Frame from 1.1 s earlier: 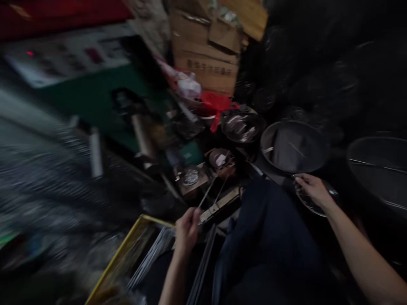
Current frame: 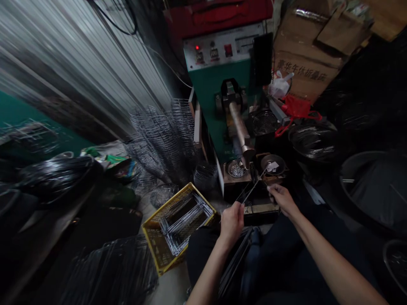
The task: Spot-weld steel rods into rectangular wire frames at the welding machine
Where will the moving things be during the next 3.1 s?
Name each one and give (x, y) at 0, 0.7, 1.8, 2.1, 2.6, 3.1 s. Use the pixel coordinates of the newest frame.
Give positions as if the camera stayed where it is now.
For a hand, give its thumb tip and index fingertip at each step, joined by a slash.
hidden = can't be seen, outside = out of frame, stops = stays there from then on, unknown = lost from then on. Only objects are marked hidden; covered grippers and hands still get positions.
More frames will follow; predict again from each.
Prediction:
long bent steel wire frame: (249, 190) (249, 184) (241, 179) (241, 179) (248, 171) (248, 171)
short steel rod: (267, 187) (254, 185) (249, 173) (248, 172) (253, 172) (252, 170)
left hand: (243, 207)/(243, 215) (240, 208)/(242, 217) (237, 194)/(239, 204) (237, 194)/(239, 204) (237, 189)/(238, 198) (236, 182)/(236, 191)
right hand: (267, 186)/(271, 192) (253, 184)/(255, 190) (249, 174)/(252, 178) (249, 173)/(251, 178) (252, 172)/(255, 176) (252, 167)/(257, 174)

